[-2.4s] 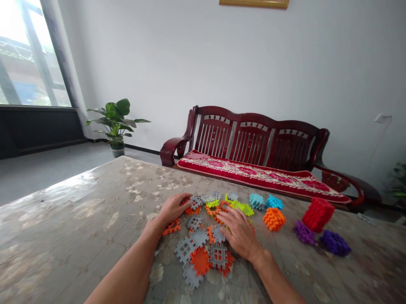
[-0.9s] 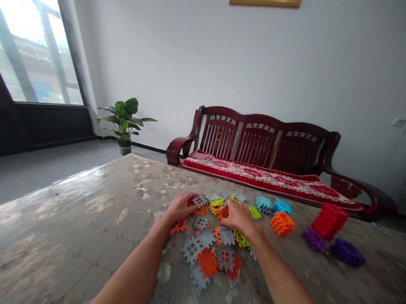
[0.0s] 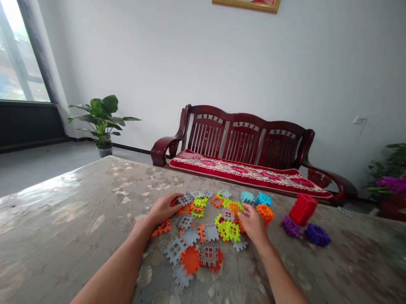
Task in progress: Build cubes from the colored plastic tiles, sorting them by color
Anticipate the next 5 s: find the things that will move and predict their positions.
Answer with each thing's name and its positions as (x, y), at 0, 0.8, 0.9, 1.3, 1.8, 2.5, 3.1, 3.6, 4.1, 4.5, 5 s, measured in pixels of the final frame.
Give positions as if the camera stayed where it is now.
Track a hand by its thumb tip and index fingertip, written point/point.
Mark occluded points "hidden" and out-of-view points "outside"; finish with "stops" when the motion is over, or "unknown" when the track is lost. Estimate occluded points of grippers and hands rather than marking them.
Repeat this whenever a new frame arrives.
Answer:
bright orange tile: (236, 208) (237, 207) (240, 204) (265, 206) (260, 210) (264, 211) (264, 211) (264, 211) (264, 211) (264, 211) hidden
bright orange window tile: hidden hidden hidden hidden hidden (184, 206) (185, 210) (186, 209) (194, 198) (198, 197) (266, 205)
left hand: (182, 205)/(183, 197) (182, 205)/(184, 197) (182, 205)/(184, 197) (182, 205)/(184, 197) (181, 210)/(184, 196) (180, 202)/(183, 192) (179, 204)/(183, 194) (178, 209)/(187, 198) (189, 201)/(186, 204) (196, 201)/(193, 207) (177, 194)/(176, 197)
right hand: (240, 213)/(240, 205) (238, 213)/(242, 199) (242, 210)/(247, 196) (267, 211)/(275, 198) (256, 210)/(255, 201) (192, 211)/(187, 210) (192, 214)/(190, 214) (192, 212)/(192, 213) (201, 199)/(200, 196) (197, 203)/(201, 189) (263, 206)/(269, 200)

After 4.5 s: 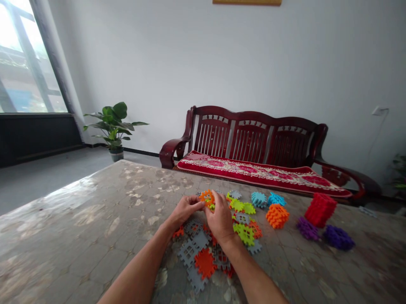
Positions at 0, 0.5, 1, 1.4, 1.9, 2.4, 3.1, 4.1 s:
bright orange window tile: (207, 198) (278, 205) (278, 210) stops
bright orange window tile: hidden hidden hidden hidden hidden (199, 224) (197, 222) (231, 215)
solid dark orange tile: (205, 263) (205, 263) (205, 263) (204, 261) (191, 240) stops
solid gray tile: (197, 278) (197, 278) (197, 278) (196, 276) (192, 258) stops
gray window tile: (221, 258) (221, 258) (221, 258) (217, 255) hidden hidden hidden (225, 236)
gray window tile: (188, 252) (188, 252) (188, 252) (187, 251) (179, 242) stops
left hand: (206, 202)/(203, 209) (186, 195)/(186, 198) (187, 197)/(187, 199) stops
right hand: (207, 205)/(210, 190) (276, 207)/(281, 200) (251, 219)/(251, 208) (206, 285)/(202, 237) (220, 217)/(212, 216) (209, 228)/(197, 224) (200, 226)/(196, 216) (236, 221)/(234, 204)

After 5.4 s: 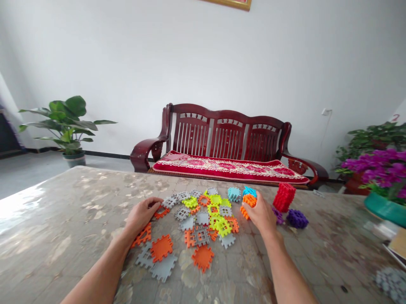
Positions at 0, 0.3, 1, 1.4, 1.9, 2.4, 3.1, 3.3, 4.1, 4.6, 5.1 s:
solid dark orange tile: (162, 247) (162, 247) (162, 247) (162, 247) (149, 255) (150, 247) stops
solid dark orange tile: (203, 257) (203, 257) (203, 257) (203, 257) (203, 257) (203, 257) (203, 257) (203, 257) (203, 257) (200, 266) (203, 258)
solid gray tile: (164, 267) (164, 267) (164, 267) (164, 267) (161, 269) (163, 262) (167, 253) stops
gray window tile: (202, 236) (202, 236) (202, 236) (202, 236) (200, 236) (199, 237) (187, 250) (187, 250) (187, 250) (184, 244) hidden
lime green window tile: hidden hidden hidden hidden (218, 226) (211, 228) (200, 230) (200, 232) (200, 232) (199, 229) (198, 226)
left hand: (160, 204)/(163, 204) (161, 204)/(163, 204) (161, 204)/(163, 204) (166, 206)/(169, 206) (154, 194)/(160, 195) (161, 199)/(165, 199) (169, 208)/(172, 204) (169, 210)/(173, 204) (166, 206)/(169, 206) (166, 205)/(170, 204) (163, 205)/(167, 203)
right hand: (245, 202)/(256, 193) (246, 204)/(254, 197) (244, 198)/(249, 189) (202, 214)/(200, 205) (154, 280)/(155, 241) (200, 221)/(198, 208) (212, 212)/(206, 203) (220, 207)/(217, 200) unknown

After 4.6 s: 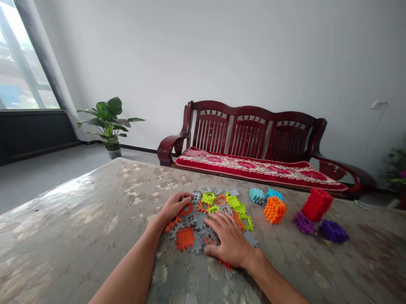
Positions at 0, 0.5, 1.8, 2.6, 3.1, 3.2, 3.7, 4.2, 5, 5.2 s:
dark orange window tile: (239, 229) (239, 229) (239, 229) (239, 229) (239, 229) (239, 229) (232, 229) (229, 227) (236, 212) (250, 213)
right hand: (206, 250)/(205, 218) (225, 205)/(223, 201) (247, 219)/(249, 207) (231, 212)/(234, 200) (237, 212)/(235, 204) (238, 215)/(235, 210) (230, 235)/(228, 224) (247, 210)/(241, 206) (242, 214)/(239, 206) (254, 209)/(251, 201)

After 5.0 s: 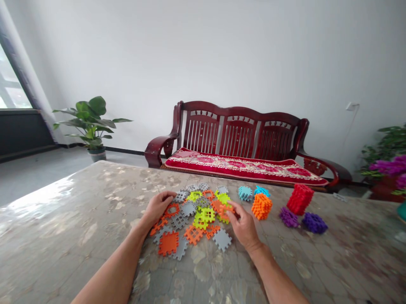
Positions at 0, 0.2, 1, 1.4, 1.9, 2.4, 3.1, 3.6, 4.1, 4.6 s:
dark orange window tile: (224, 211) (237, 210) (240, 212) (242, 213) (242, 213) (242, 213) (242, 213) (242, 213) hidden hidden
dark orange window tile: (194, 234) (194, 234) (194, 234) (194, 234) (194, 234) (189, 235) (189, 230) (204, 227) (240, 210) (240, 210)
right hand: (229, 212)/(227, 204) (242, 206)/(239, 199) (238, 211)/(236, 207) (211, 232)/(213, 228) (206, 237)/(204, 223) (193, 244)/(181, 229) (187, 242)/(183, 225) (204, 218)/(199, 210) (245, 207)/(240, 202) (238, 209)/(242, 201)

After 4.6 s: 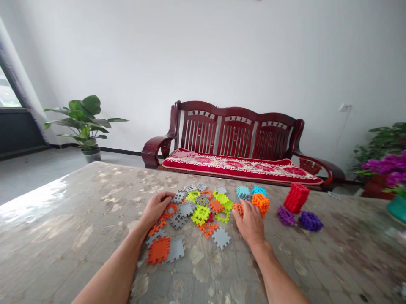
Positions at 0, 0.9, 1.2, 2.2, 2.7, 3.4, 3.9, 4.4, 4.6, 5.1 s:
dark orange ring tile: hidden hidden (206, 195) (208, 193) (233, 202) (239, 212) stops
left hand: (172, 199)/(174, 197) (171, 199)/(175, 197) (173, 199)/(176, 197) (171, 199)/(175, 198) (172, 199)/(175, 197) (173, 199)/(176, 198) (170, 197)/(173, 195) (168, 208)/(168, 205) (165, 210)/(166, 207) (168, 201)/(168, 200)
right hand: (237, 209)/(240, 201) (228, 211)/(225, 201) (209, 216)/(206, 207) (211, 198)/(205, 192) (231, 205)/(234, 196) (237, 214)/(244, 208) (231, 214)/(230, 206) (212, 219)/(206, 215) (214, 218)/(207, 215) (216, 217)/(208, 213)

